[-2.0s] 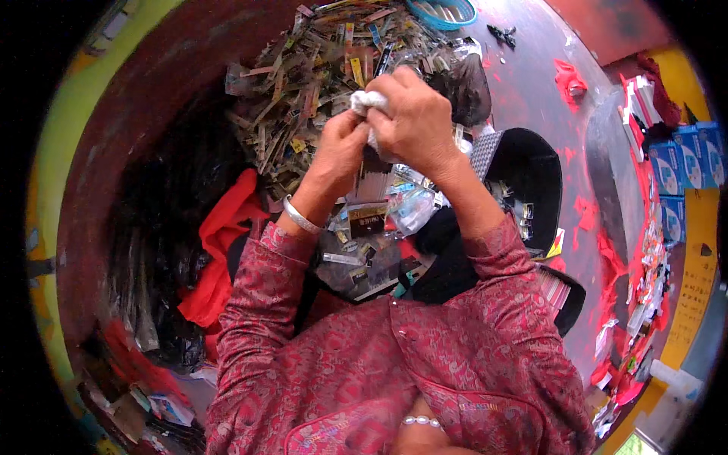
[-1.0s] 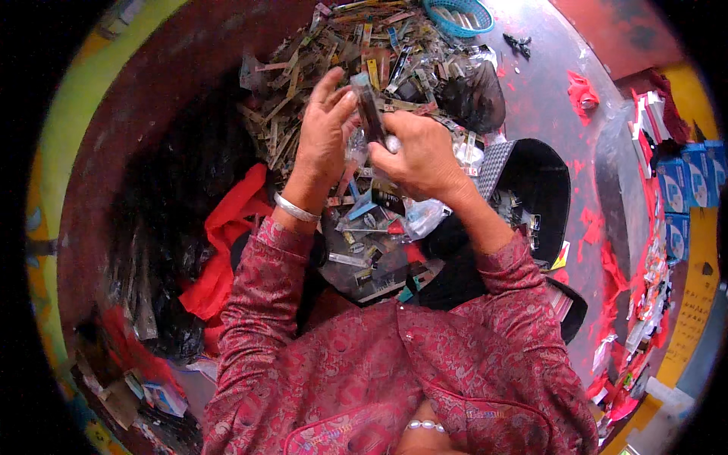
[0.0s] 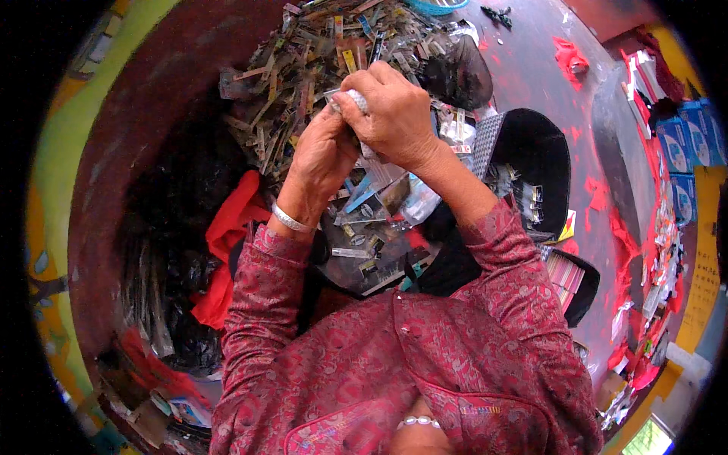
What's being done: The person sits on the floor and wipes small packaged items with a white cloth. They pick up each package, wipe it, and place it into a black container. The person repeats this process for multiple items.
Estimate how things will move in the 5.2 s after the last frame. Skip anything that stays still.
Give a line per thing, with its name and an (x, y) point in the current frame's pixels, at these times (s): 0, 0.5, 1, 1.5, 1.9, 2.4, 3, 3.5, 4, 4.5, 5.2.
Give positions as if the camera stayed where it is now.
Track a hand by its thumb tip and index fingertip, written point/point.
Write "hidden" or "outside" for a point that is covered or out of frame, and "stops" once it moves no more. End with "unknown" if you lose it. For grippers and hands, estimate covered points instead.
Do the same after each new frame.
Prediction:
white cloth: (357, 102) (367, 146) (361, 106) (425, 80) (353, 109) (358, 154) (384, 80) (358, 144) (391, 186) (379, 174) (396, 142)
clear pack of black pen refills: (370, 154) (328, 121) (383, 175) (359, 147) (378, 171) (353, 139) (370, 160) (332, 130) (313, 116) (305, 105) (296, 105)
left hand: (339, 99)/(357, 91) (280, 96)/(306, 81) (371, 136)/(372, 115) (349, 119)/(354, 90) (317, 97)/(351, 92) (309, 103)/(345, 99) (332, 102)/(359, 103) (287, 96)/(319, 85) (249, 86)/(281, 66) (281, 86)/(297, 57) (271, 86)/(295, 57)
right hand: (338, 100)/(352, 92) (361, 154)/(364, 140) (346, 111)/(352, 95) (418, 53)/(425, 55) (348, 99)/(359, 92) (353, 167)/(356, 156) (383, 65)/(390, 59) (352, 149)/(353, 139) (365, 139)/(355, 155) (357, 131)/(348, 139) (389, 94)/(381, 107)

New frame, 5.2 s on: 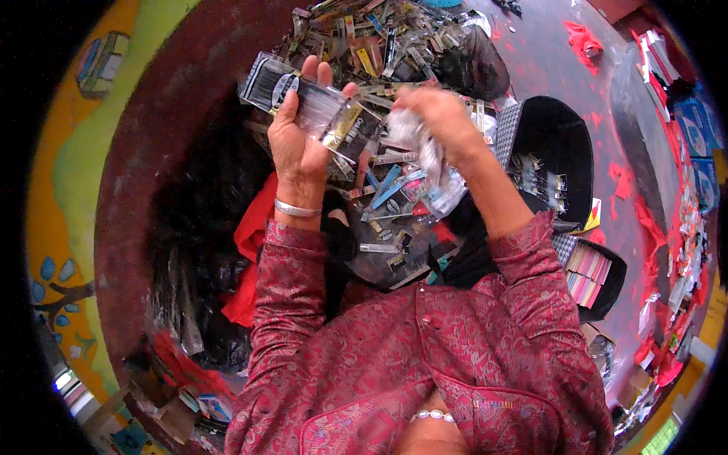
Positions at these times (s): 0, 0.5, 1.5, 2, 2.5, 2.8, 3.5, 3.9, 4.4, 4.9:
white cloth: (414, 136) (323, 122) (431, 102) (348, 149) (413, 132) (411, 140) (448, 129) (419, 122) (378, 113) (425, 83)
clear pack of black pen refills: (313, 107) (309, 98) (312, 109) (320, 104) (327, 105) (339, 106) (332, 75) (309, 95) (307, 96) (323, 108)
left hand: (287, 90)/(307, 62) (295, 93)/(316, 67) (277, 94)/(295, 65) (295, 92)/(321, 71) (303, 88)/(340, 67) (322, 87)/(362, 73) (355, 85)/(344, 59) (276, 84)/(297, 60) (315, 84)/(319, 62) (320, 93)/(331, 71)
right hand: (403, 90)/(396, 103) (337, 144)/(338, 132) (439, 61)/(435, 68) (355, 155)/(357, 147) (384, 92)/(385, 107) (368, 129)/(380, 125) (372, 111)/(378, 109) (387, 121)/(378, 91) (375, 74)/(379, 74) (439, 39)/(438, 50)

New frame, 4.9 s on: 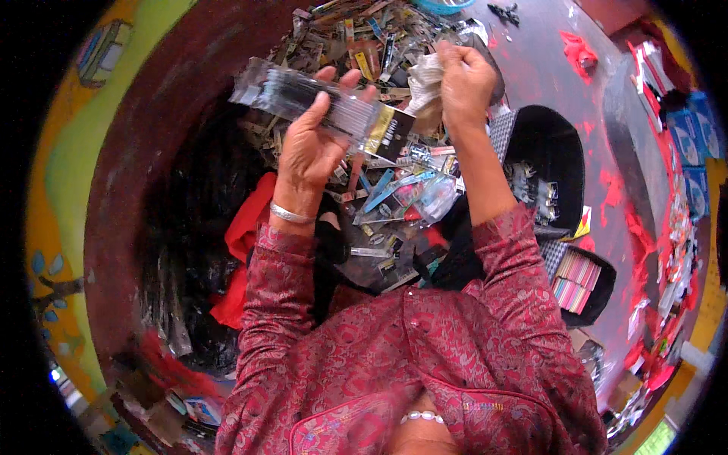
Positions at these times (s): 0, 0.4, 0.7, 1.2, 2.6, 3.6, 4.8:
white cloth: (425, 89) (369, 86) (400, 69) hidden (376, 154) (493, 67) (373, 121)
clear pack of black pen refills: (324, 108) (378, 132) (397, 142) (398, 180) (352, 110) (395, 160) (452, 63)
left hand: (322, 93)/(334, 72) (390, 125)/(395, 104) (413, 147)/(425, 122) (404, 149)/(403, 119) (348, 94)/(377, 86) (408, 172)/(427, 138) (368, 104)/(369, 107)
right hand: (441, 45)/(440, 56) (359, 65)/(374, 60) (405, 49)/(416, 48) (354, 128)/(364, 115) (396, 155)/(382, 137) (503, 48)/(491, 46) (454, 94)/(445, 81)

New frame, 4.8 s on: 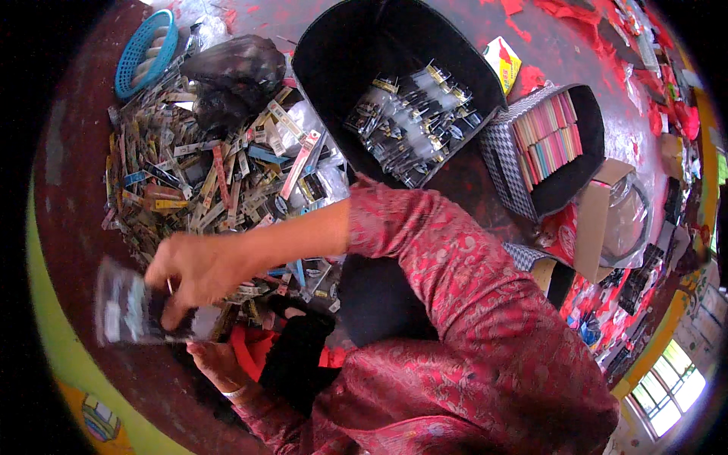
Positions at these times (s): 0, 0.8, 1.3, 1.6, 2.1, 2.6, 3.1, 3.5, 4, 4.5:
white cloth: (205, 324) (201, 290) (203, 288) (210, 284) (217, 287) (214, 286) (216, 290) (221, 284) (220, 284) (211, 286)
clear pack of black pen refills: (142, 307) (382, 81) (375, 63) (356, 120) (363, 123) (371, 129) (376, 134) (376, 134) (377, 130) hidden
left hand: (187, 348)/(193, 305) (201, 313)/(201, 287) (203, 310)/(204, 287) (208, 308)/(211, 286) (223, 305)/(220, 290) (215, 313)/(219, 289) (218, 318)/(221, 295) (222, 310)/(225, 290) (220, 312)/(224, 290) (215, 309)/(223, 290)
right hand: (177, 329)/(165, 311) (381, 73)/(385, 74) (379, 63)/(374, 57) (347, 100)/(341, 82) (358, 117)/(355, 103) (380, 123)/(362, 107) (385, 141)/(379, 121) (387, 140)/(373, 119) (368, 144)/(362, 118) (376, 112)/(379, 98)

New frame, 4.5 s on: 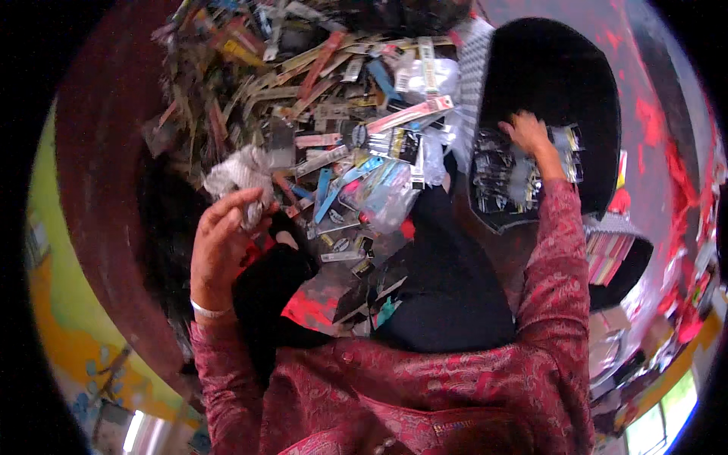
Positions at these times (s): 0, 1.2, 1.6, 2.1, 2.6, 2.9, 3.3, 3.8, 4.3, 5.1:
white cloth: (241, 180) (218, 85) (334, 102) (409, 125) (362, 237) (351, 237) outside (73, 287) (209, 107) (153, 238)
clear pack of black pen refills with oval label: (387, 142) (387, 142) (391, 134) (366, 127) (318, 260) (317, 280) (199, 232) (202, 259) (218, 290) (200, 260)
left hand: (230, 212)/(251, 191) (134, 280)/(140, 230) (134, 263)/(136, 232) (154, 239)/(158, 212) (288, 274)/(276, 214) (292, 297)/(295, 285) (185, 245)/(202, 215) (193, 276)/(201, 242) (215, 320)/(221, 271) (179, 258)/(191, 239)
right hand: (499, 122)/(508, 112) (174, 97)/(197, 87) (409, 139)/(426, 121) (379, 121)/(387, 120) (334, 259)/(335, 237) (315, 255)/(315, 245) outside unknown

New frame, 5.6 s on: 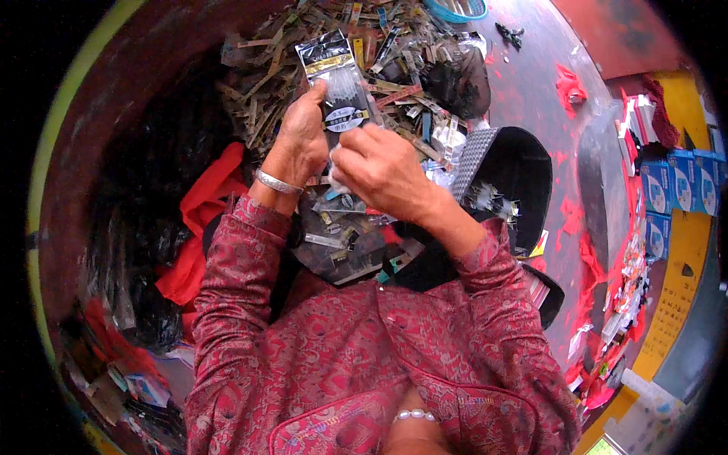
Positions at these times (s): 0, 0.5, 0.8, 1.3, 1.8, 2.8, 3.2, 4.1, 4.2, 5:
white cloth: (338, 176) (415, 123) (405, 149) (419, 138) (413, 148) (467, 79) (368, 113) (412, 131) (421, 115) (358, 115)
clear pack of black pen refills with oval label: (340, 100) (363, 101) (372, 114) (348, 107) (352, 92) (351, 101) (347, 112) hidden hidden hidden
clear pack of black pen refills with barcode: hidden hidden hidden (403, 98) (384, 113) (379, 126) (375, 141) (344, 126) (347, 131) (359, 138)
left hand: (322, 81)/(359, 81) (344, 79)/(378, 87) (370, 97)/(382, 99) (345, 83)/(362, 82) (367, 106)/(376, 97) (379, 132)/(387, 108) (345, 105)/(372, 99) (324, 91)/(352, 96) (327, 93)/(353, 99) (338, 96)/(356, 101)
right hand: (344, 170)/(350, 155) (425, 87)/(406, 97) (388, 117)/(381, 123) (414, 104)/(403, 110) (401, 114)/(395, 126) (476, 65)/(477, 63) (367, 116)/(374, 92) (419, 111)/(398, 112) (432, 90)/(400, 91) (364, 122)/(372, 109)

